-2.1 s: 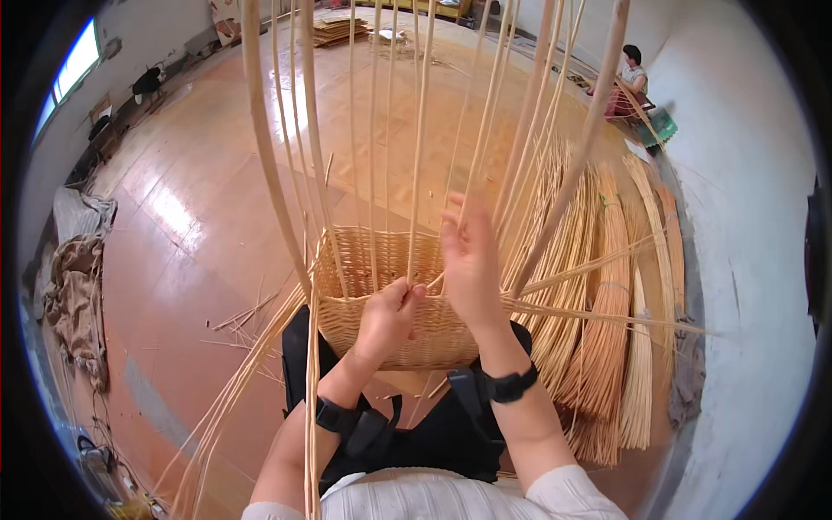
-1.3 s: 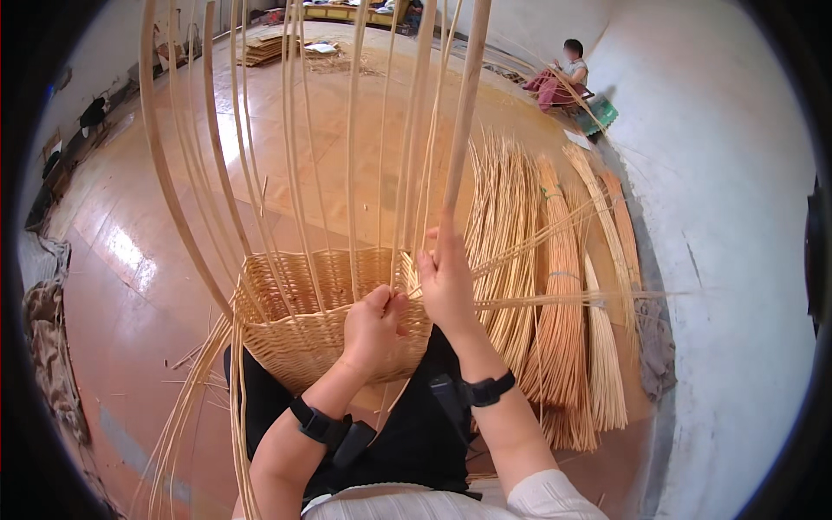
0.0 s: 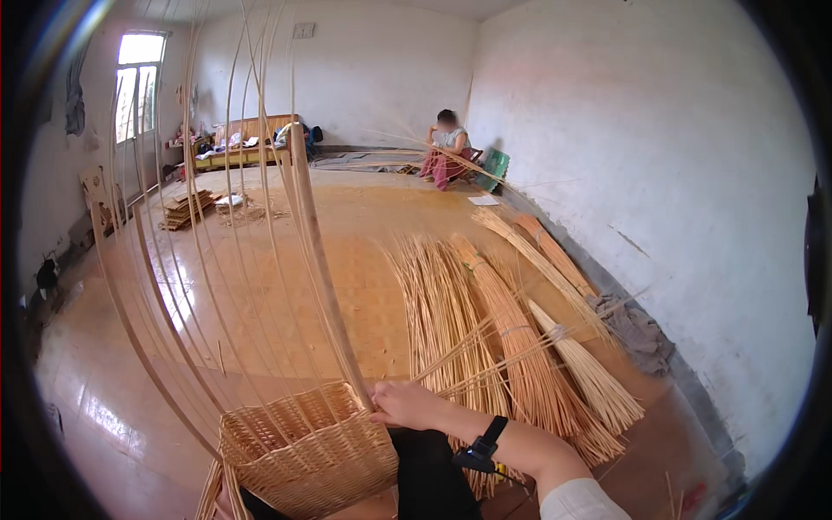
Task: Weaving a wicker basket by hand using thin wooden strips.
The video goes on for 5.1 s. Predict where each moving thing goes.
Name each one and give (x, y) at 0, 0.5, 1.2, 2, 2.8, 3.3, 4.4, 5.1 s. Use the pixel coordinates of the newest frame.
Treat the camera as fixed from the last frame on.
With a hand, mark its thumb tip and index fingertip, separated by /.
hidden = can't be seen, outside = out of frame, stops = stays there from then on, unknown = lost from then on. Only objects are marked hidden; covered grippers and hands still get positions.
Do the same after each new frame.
partly woven wicker basket: (307, 450) (309, 454) (283, 454) (274, 460) (305, 456) (302, 454) (317, 452) (314, 449)
left hand: (253, 457)/(251, 449) (236, 466)/(227, 457) (236, 486)/(232, 476) (225, 509)/(214, 485) (246, 510)/(241, 496) (269, 463)/(262, 452) (304, 449)/(304, 458) (329, 436)/(317, 426)
right hand: (374, 421)/(381, 401) (386, 409)/(389, 403) outside outside (290, 455)/(287, 482) (301, 436)/(291, 433) (346, 430)/(354, 406) (382, 417)/(398, 396)

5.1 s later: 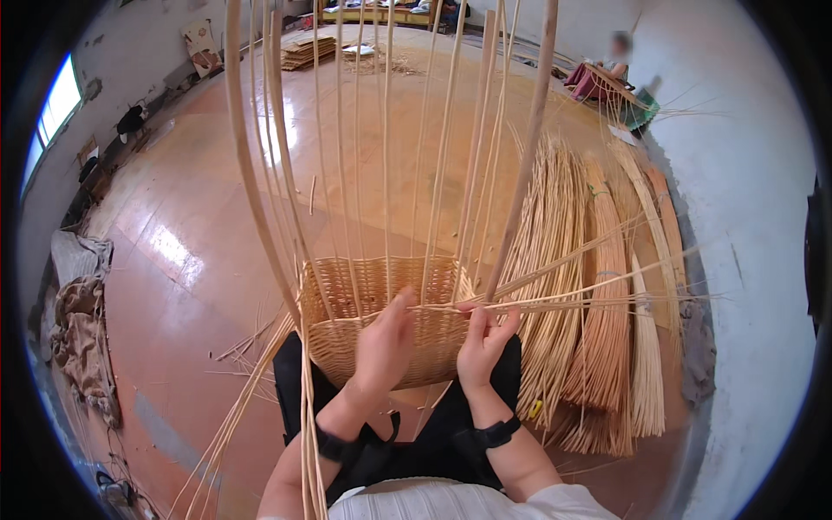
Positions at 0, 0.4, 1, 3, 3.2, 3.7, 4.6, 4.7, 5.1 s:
partly woven wicker basket: (390, 322) (390, 321) (399, 321) (364, 351) (384, 354) (377, 358) (354, 363) (357, 360) (371, 350)
left hand: (415, 313)/(406, 298) (433, 302)/(427, 314) (324, 356)/(326, 350) (426, 432)/(427, 425) (385, 384)/(383, 377) (334, 377)/(330, 360) (308, 372)/(301, 373) (302, 368)/(298, 371) (323, 330)/(314, 318)
right hand: (481, 312)/(507, 295) (474, 265)/(478, 242) (452, 324)/(457, 305) (363, 376)/(357, 364) (363, 369)/(361, 341) (387, 337)/(369, 327) (337, 366)/(348, 344) (332, 372)/(344, 345) (333, 361)/(339, 350)

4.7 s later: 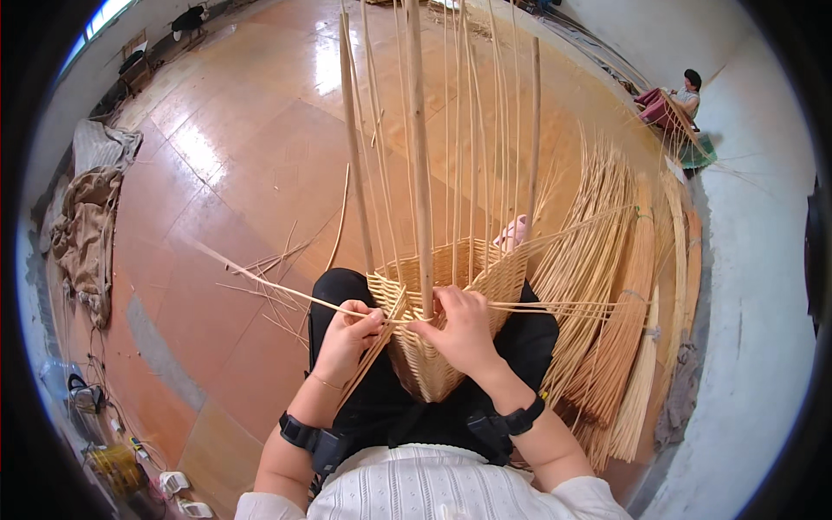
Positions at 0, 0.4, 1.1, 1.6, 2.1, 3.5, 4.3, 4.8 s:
partly woven wicker basket: (442, 312) (456, 304) (472, 312) (473, 311) (468, 305) (481, 313) (501, 327) (481, 320)
left hand: (372, 309)/(364, 311) (407, 272)/(398, 256) (443, 275)/(438, 275) (431, 273)/(427, 288) (411, 244)/(402, 252) (451, 308)/(429, 300) (473, 320)/(473, 304) (496, 304)/(482, 300)
right hand: (414, 321)/(431, 294) (411, 308)/(423, 297) (442, 291)/(450, 271) (461, 322)/(450, 322) (459, 271)/(464, 278) (461, 271)/(466, 275) (500, 341)/(508, 327) (550, 256)/(569, 232)

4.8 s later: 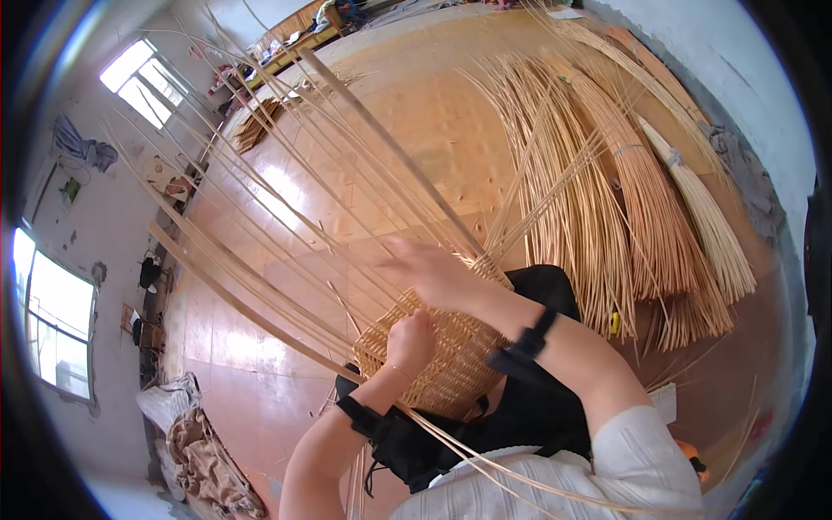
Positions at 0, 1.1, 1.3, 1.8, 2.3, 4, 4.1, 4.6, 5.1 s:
partly woven wicker basket: (435, 338) (440, 331) (439, 334) (396, 363) (388, 380) (399, 362) (401, 360) (411, 361) (438, 344)
left hand: (433, 318)/(426, 322) (452, 275)/(443, 278) (438, 284)/(432, 273) (383, 323)/(374, 307) (365, 490)/(359, 491) (399, 409)/(407, 391) (399, 409)/(403, 391) (405, 385)/(395, 380) (417, 379)/(405, 372)
right hand: (408, 262)/(383, 242) (469, 250)/(456, 228) (463, 283)/(463, 270) (349, 467)/(337, 461) (320, 447)/(319, 438) (421, 407)/(420, 394) (418, 383)/(426, 376) (410, 351)/(394, 325) (460, 332)/(461, 335)

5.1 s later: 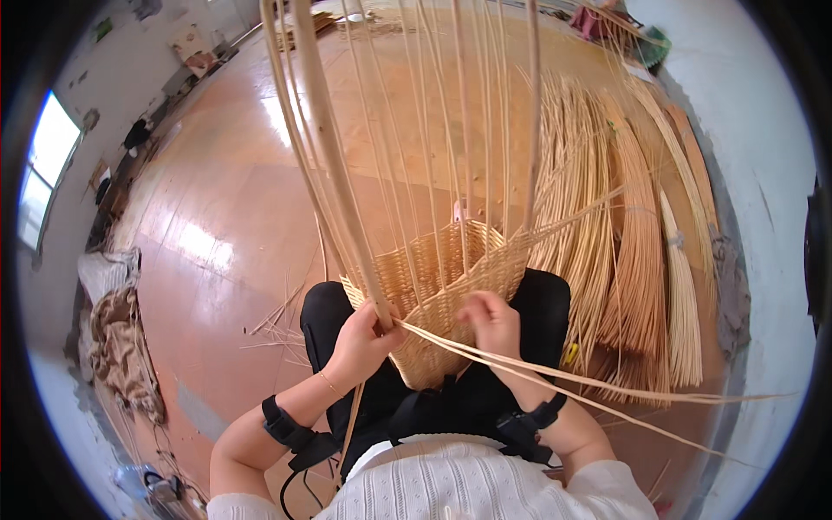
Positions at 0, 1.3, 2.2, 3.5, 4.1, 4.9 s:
partly woven wicker basket: (439, 302) (414, 293) (426, 284) (428, 273) (369, 299) (374, 306)
left hand: (403, 331)/(394, 319) (352, 340)/(345, 317) (416, 279)/(413, 291) (431, 305)/(430, 296) (295, 307)/(330, 329) (339, 317)/(339, 298)
right hand: (466, 298)/(463, 302) (417, 265)/(406, 278) (420, 203)/(423, 156) (478, 276)/(476, 278) (360, 341)/(356, 322) (354, 360)/(345, 338)

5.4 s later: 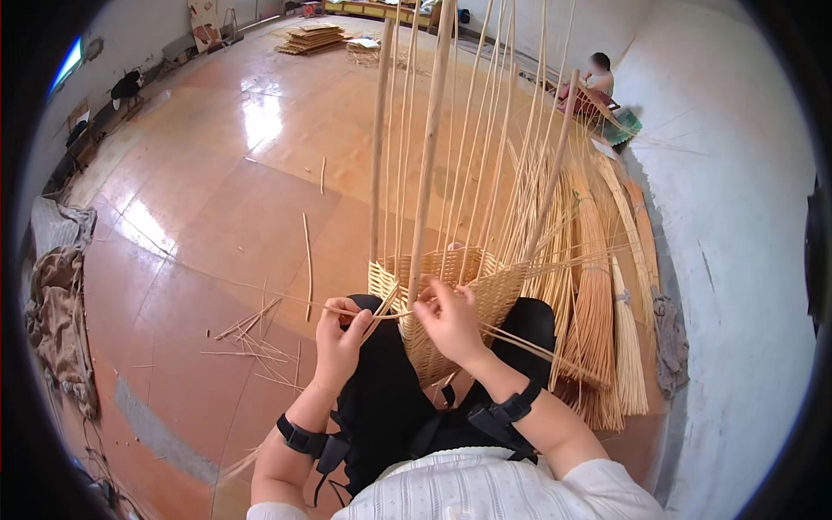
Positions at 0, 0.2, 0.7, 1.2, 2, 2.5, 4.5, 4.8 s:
partly woven wicker basket: (445, 309) (445, 304) (463, 291) (455, 298) (475, 298) (479, 297) (459, 296) (460, 295)
left hand: (367, 313)/(355, 311) (359, 294)/(349, 294) (434, 276)/(433, 263) (408, 276)/(400, 282) (442, 301)/(437, 307) (442, 301)/(437, 321) (469, 317)/(466, 299) (395, 324)/(376, 292)
right hand: (408, 306)/(422, 290) (395, 307)/(421, 285) (406, 297)/(418, 277) (448, 334)/(435, 321) (500, 276)/(501, 263) (464, 231)/(464, 207) (520, 273)/(524, 269) (439, 378)/(429, 353)

